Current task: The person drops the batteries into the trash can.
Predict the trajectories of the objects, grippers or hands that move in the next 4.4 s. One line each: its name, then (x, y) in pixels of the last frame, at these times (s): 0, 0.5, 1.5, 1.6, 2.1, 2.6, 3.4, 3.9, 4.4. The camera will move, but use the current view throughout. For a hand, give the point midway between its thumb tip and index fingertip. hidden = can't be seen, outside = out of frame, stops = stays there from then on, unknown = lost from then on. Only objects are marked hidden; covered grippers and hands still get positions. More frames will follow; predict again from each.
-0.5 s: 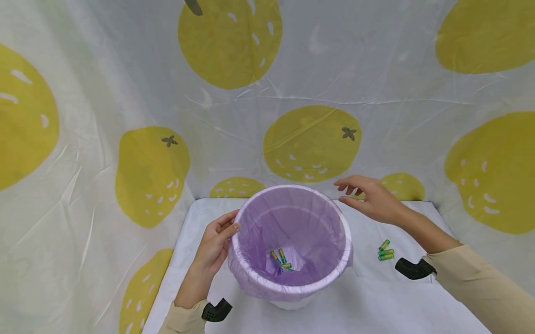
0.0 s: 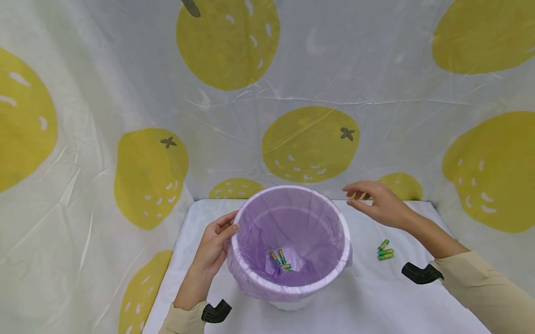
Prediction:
right hand: (352, 199) (357, 205) (372, 221) (373, 221) (377, 229) (385, 238) (395, 256) (393, 262) (393, 262)

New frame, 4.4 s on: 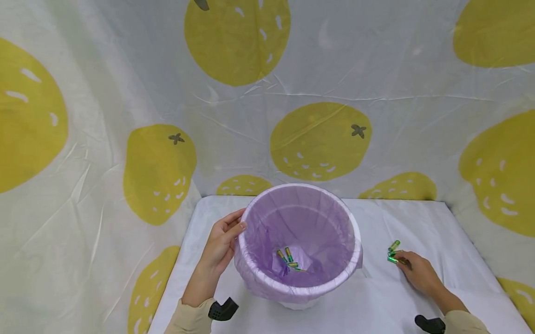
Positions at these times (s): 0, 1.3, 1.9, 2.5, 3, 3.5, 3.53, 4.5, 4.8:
green and gold battery: (397, 261) (398, 242) (393, 230) (382, 219) (372, 207) (345, 197) (343, 197) (285, 246) (285, 246)
right hand: (404, 263) (404, 244) (399, 232) (389, 222) (379, 210) (353, 200) (351, 200) (326, 196) (335, 197)

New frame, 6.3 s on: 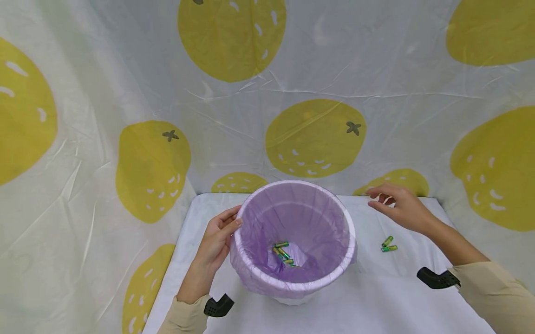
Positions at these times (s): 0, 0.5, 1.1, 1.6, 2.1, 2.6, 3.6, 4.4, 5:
green and gold battery: (390, 249) (390, 249) (390, 249) (390, 249) (390, 249) (390, 249) (390, 251) (394, 248) (388, 236)
right hand: (375, 202) (382, 211) (394, 221) (400, 240) (401, 250) (403, 253) (401, 255) (404, 250) (396, 237)

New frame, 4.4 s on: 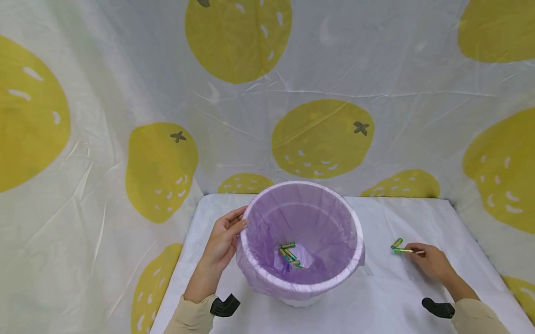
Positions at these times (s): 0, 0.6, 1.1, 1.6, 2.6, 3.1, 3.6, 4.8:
green and gold battery: (403, 250) (397, 237) (397, 228) (395, 217) (369, 195) (354, 186) (331, 184) (312, 270)
right hand: (414, 253) (405, 239) (405, 232) (404, 221) (379, 198) (363, 189) (339, 187) (335, 186)

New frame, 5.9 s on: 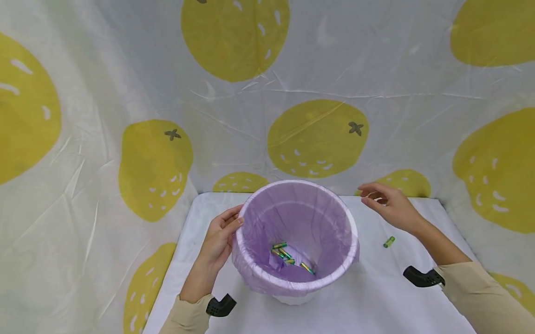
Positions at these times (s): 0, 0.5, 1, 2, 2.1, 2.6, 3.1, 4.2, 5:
green and gold battery: (389, 242) (389, 242) (389, 242) (389, 244) (391, 245) (391, 246) (390, 242) (390, 227) (379, 201)
right hand: (367, 197) (380, 207) (384, 218) (394, 246) (395, 247) (394, 247) (390, 242) (393, 227) (383, 203)

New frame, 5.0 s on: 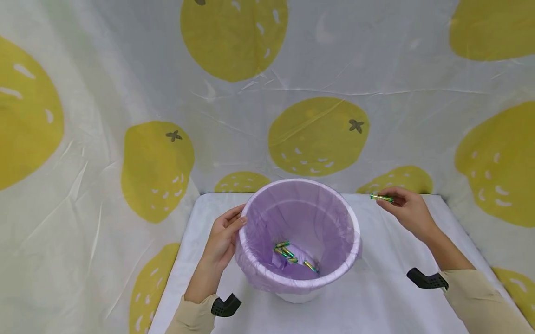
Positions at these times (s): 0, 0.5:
green and gold battery: (381, 198) (361, 189)
right hand: (385, 200) (364, 193)

